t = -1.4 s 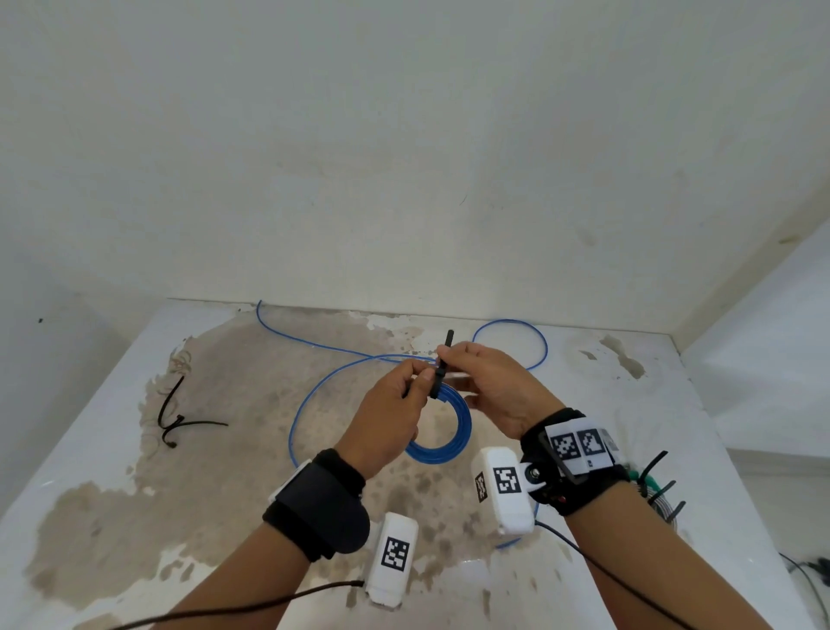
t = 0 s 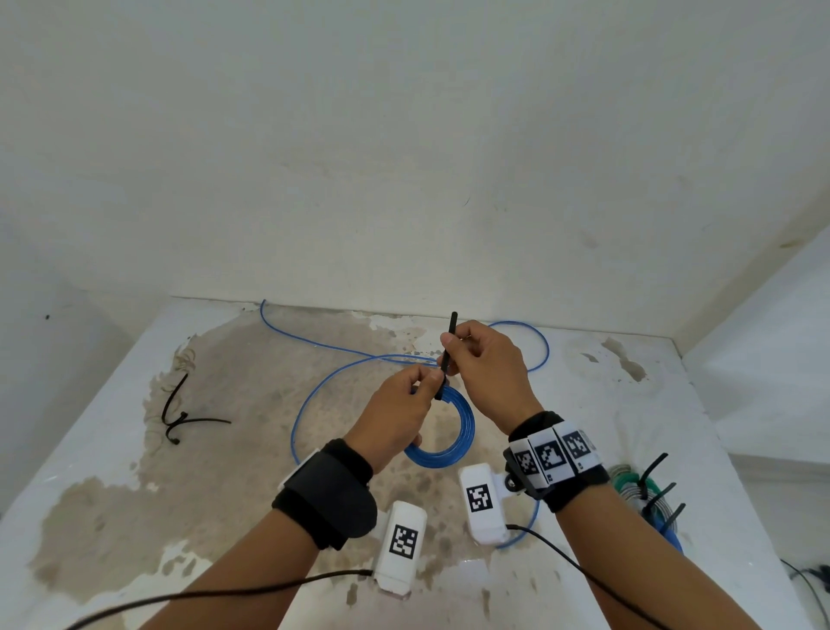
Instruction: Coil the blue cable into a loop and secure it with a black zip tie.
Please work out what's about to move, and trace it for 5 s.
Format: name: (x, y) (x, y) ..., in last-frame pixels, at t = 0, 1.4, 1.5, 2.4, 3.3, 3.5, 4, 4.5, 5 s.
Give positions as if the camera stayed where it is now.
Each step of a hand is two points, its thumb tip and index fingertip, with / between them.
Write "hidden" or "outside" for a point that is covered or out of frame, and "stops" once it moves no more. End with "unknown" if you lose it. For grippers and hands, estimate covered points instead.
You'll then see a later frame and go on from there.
coiled cable with black zip tie: (441, 430) (411, 404) (418, 401) (401, 425) (395, 426) (380, 408) (352, 420) (474, 459) (560, 447)
left hand: (438, 369)/(445, 391) (413, 351)/(422, 365) (410, 351)/(425, 360) (410, 362)/(420, 381) (404, 366)/(413, 379) (383, 350)/(393, 362) (353, 362)/(366, 379) (439, 459)/(440, 470) (515, 509)/(503, 511)
right hand: (446, 334)/(447, 350) (434, 390)/(430, 396) (440, 388)/(435, 393) (430, 371)/(409, 395) (427, 365)/(398, 380) (415, 413)/(384, 420) (389, 439)/(362, 431) (490, 466)/(475, 465) (564, 464)/(559, 455)

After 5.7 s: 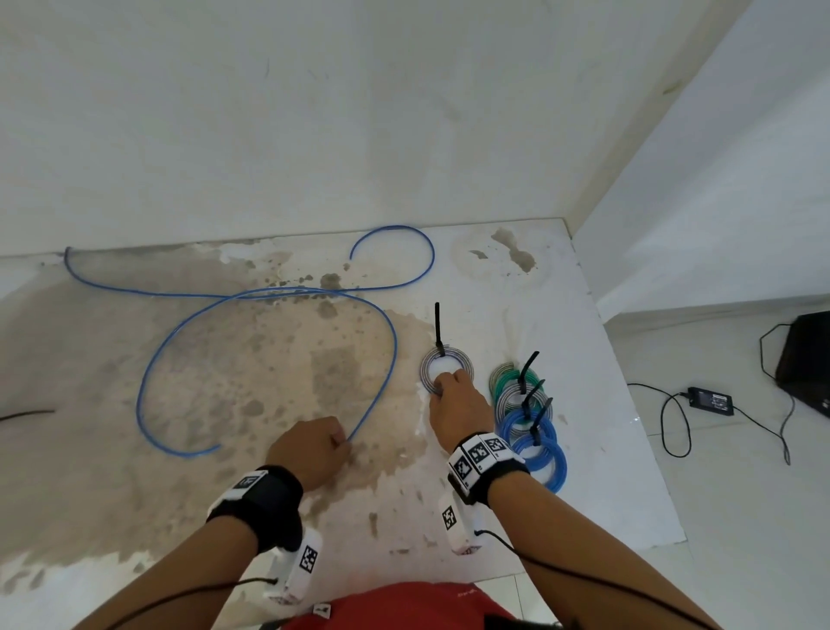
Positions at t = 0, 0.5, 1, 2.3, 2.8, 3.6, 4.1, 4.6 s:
blue cable: (253, 292) (243, 271) (194, 272) (224, 358) (211, 404) (207, 393) (198, 420) (195, 412)
left hand: (346, 441)/(336, 448) (328, 400)/(324, 385) (133, 288)/(139, 287) (89, 333)/(113, 341) (86, 355)/(99, 362) (84, 362)/(86, 373) (74, 379)/(65, 384) (70, 348)/(78, 388)
right hand: (438, 392)/(439, 385) (363, 327)/(353, 316) (186, 303)/(156, 296) (148, 353)/(144, 363) (138, 360)/(115, 362) (116, 357)/(115, 359) (93, 379)/(108, 382) (87, 376)/(102, 374)

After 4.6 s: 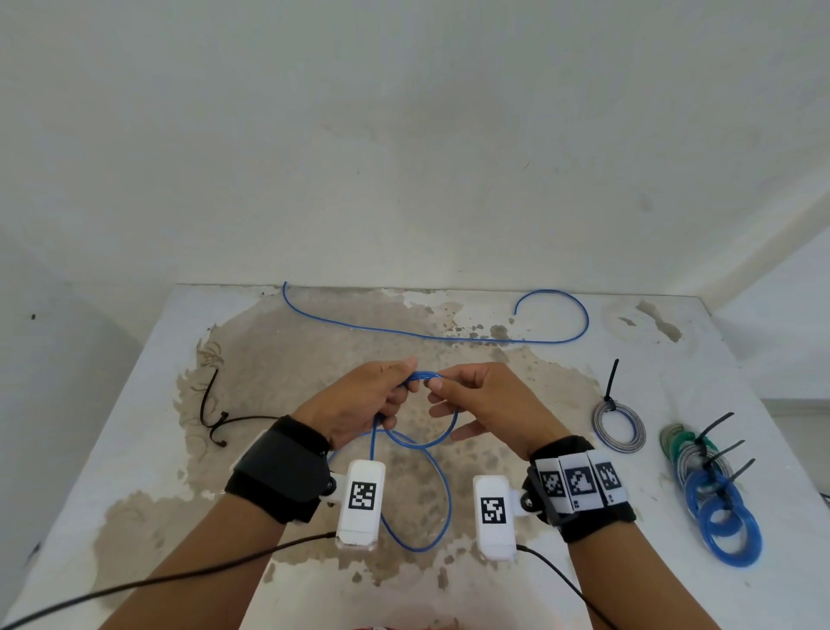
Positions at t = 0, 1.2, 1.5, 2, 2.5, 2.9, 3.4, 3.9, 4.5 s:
blue cable: (419, 431) (389, 343) (415, 354) (457, 391) (491, 430) (506, 416) (521, 398) (531, 394) (513, 355)
left hand: (413, 357)/(419, 389) (349, 298)/(364, 309) (377, 318)/(388, 334) (429, 358)/(435, 382) (480, 360)/(485, 409) (497, 355)/(502, 396) (484, 333)/(469, 370) (515, 358)/(517, 356) (483, 327)/(489, 329)
right hand: (431, 379)/(426, 381) (438, 371)/(434, 383) (463, 368)/(445, 384) (488, 377)/(481, 347) (522, 407)/(497, 384) (514, 373)/(509, 393) (524, 363)/(526, 388) (525, 335)/(525, 364) (532, 373)/(512, 383)

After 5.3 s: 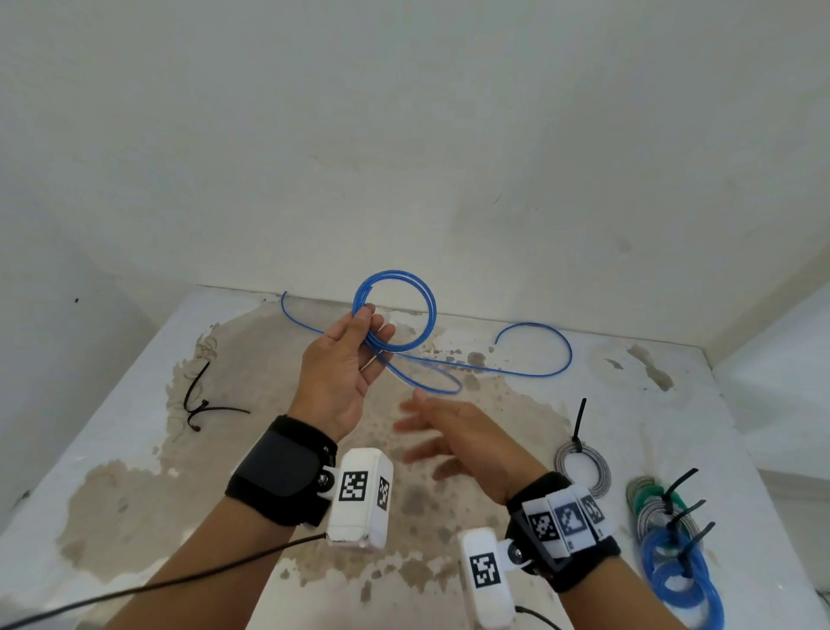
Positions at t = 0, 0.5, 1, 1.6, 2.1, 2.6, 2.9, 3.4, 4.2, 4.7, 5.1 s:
blue cable: (396, 316) (391, 324) (408, 361) (394, 383) (344, 381) (315, 364) (316, 362) (304, 346) (295, 317) (348, 351) (359, 384)
left hand: (367, 313)/(378, 310) (362, 321)/(374, 319) (374, 345)/(390, 344) (366, 369)/(375, 370) (322, 370)/(333, 371) (284, 353)/(302, 353) (283, 349)/(298, 355) (275, 337)/(288, 339) (282, 309)/(292, 313) (319, 341)/(334, 344) (339, 366)/(353, 379)
right hand: (427, 374)/(406, 397) (444, 365)/(423, 376) (444, 358)/(424, 367) (417, 374)/(409, 391) (374, 362)/(362, 378) (334, 374)/(332, 373) (344, 366)/(332, 369) (373, 358)/(346, 358) (397, 363)/(370, 380) (427, 319)/(401, 315) (394, 323)/(369, 323)

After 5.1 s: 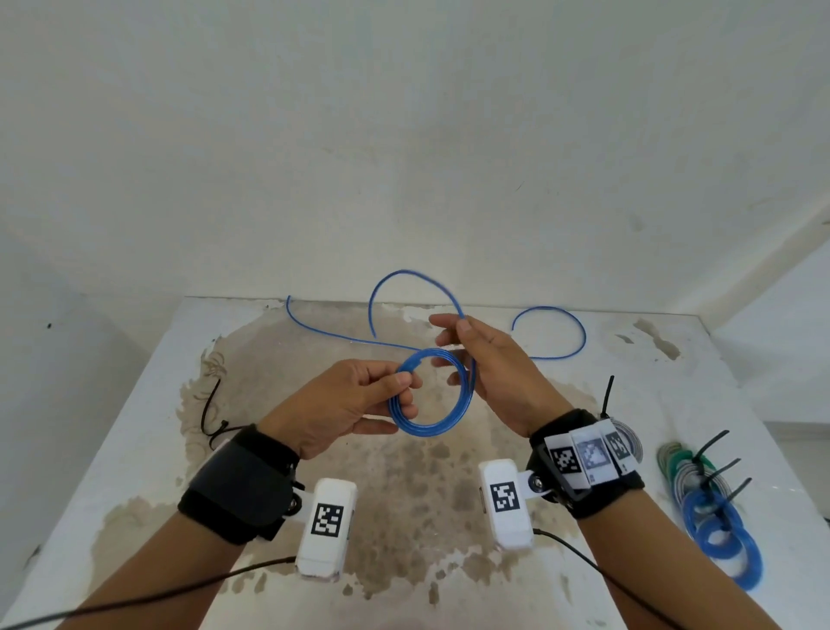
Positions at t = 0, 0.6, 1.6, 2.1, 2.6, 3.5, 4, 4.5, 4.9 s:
blue cable: (431, 388) (427, 424) (460, 407) (457, 428) (439, 433) (351, 298) (382, 311) (373, 317) (351, 301)
left hand: (411, 373)/(424, 384) (426, 394)/(424, 418) (438, 367)/(453, 380) (438, 395)/(447, 399) (424, 404)/(431, 409) (330, 300)/(341, 302) (352, 311)/(369, 311) (343, 315)/(357, 317) (332, 305)/(347, 307)
right hand: (459, 322)/(429, 324) (427, 379)/(403, 383) (464, 354)/(444, 367) (447, 370)/(431, 389) (423, 373)/(407, 390) (424, 349)/(405, 367) (472, 320)/(446, 314) (459, 314)/(439, 313) (453, 338)/(432, 332)

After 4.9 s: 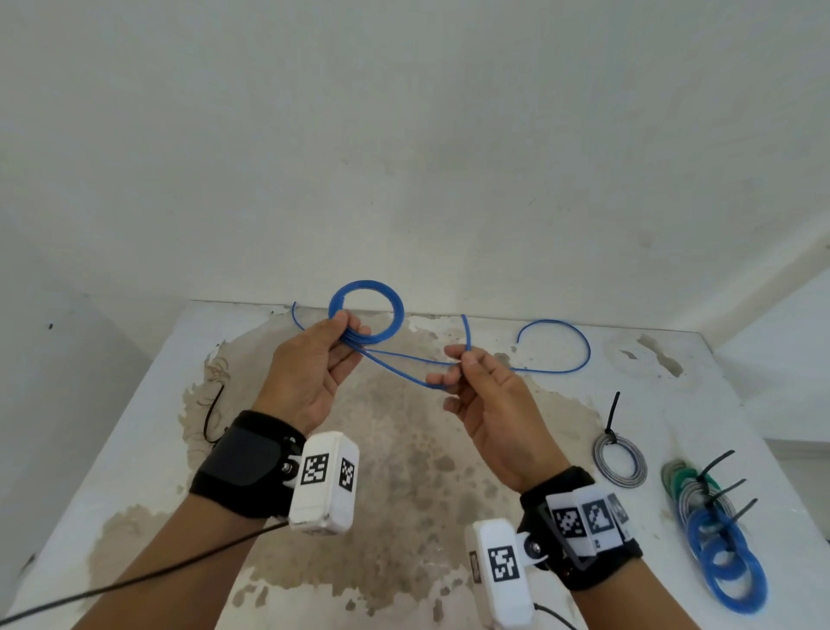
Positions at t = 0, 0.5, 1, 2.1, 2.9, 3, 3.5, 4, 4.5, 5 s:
blue cable: (367, 313) (421, 373) (371, 315) (422, 374) (409, 411) (409, 412) (422, 436) (482, 468) (493, 473) (346, 470)
left hand: (348, 316)/(362, 320) (400, 357)/(410, 365) (347, 319)/(359, 319) (400, 357)/(410, 365) (402, 378)/(403, 394) (403, 377)/(401, 393) (412, 378)/(418, 403) (474, 405)/(472, 427) (481, 410)/(477, 433) (318, 418)/(322, 440)
right hand: (469, 353)/(448, 347) (456, 338)/(443, 327) (463, 341)/(447, 346) (467, 320)/(458, 306) (433, 375)/(429, 379) (434, 378)/(427, 383) (425, 402)/(426, 400) (502, 433)/(488, 421) (515, 484)/(502, 454) (383, 460)/(369, 475)

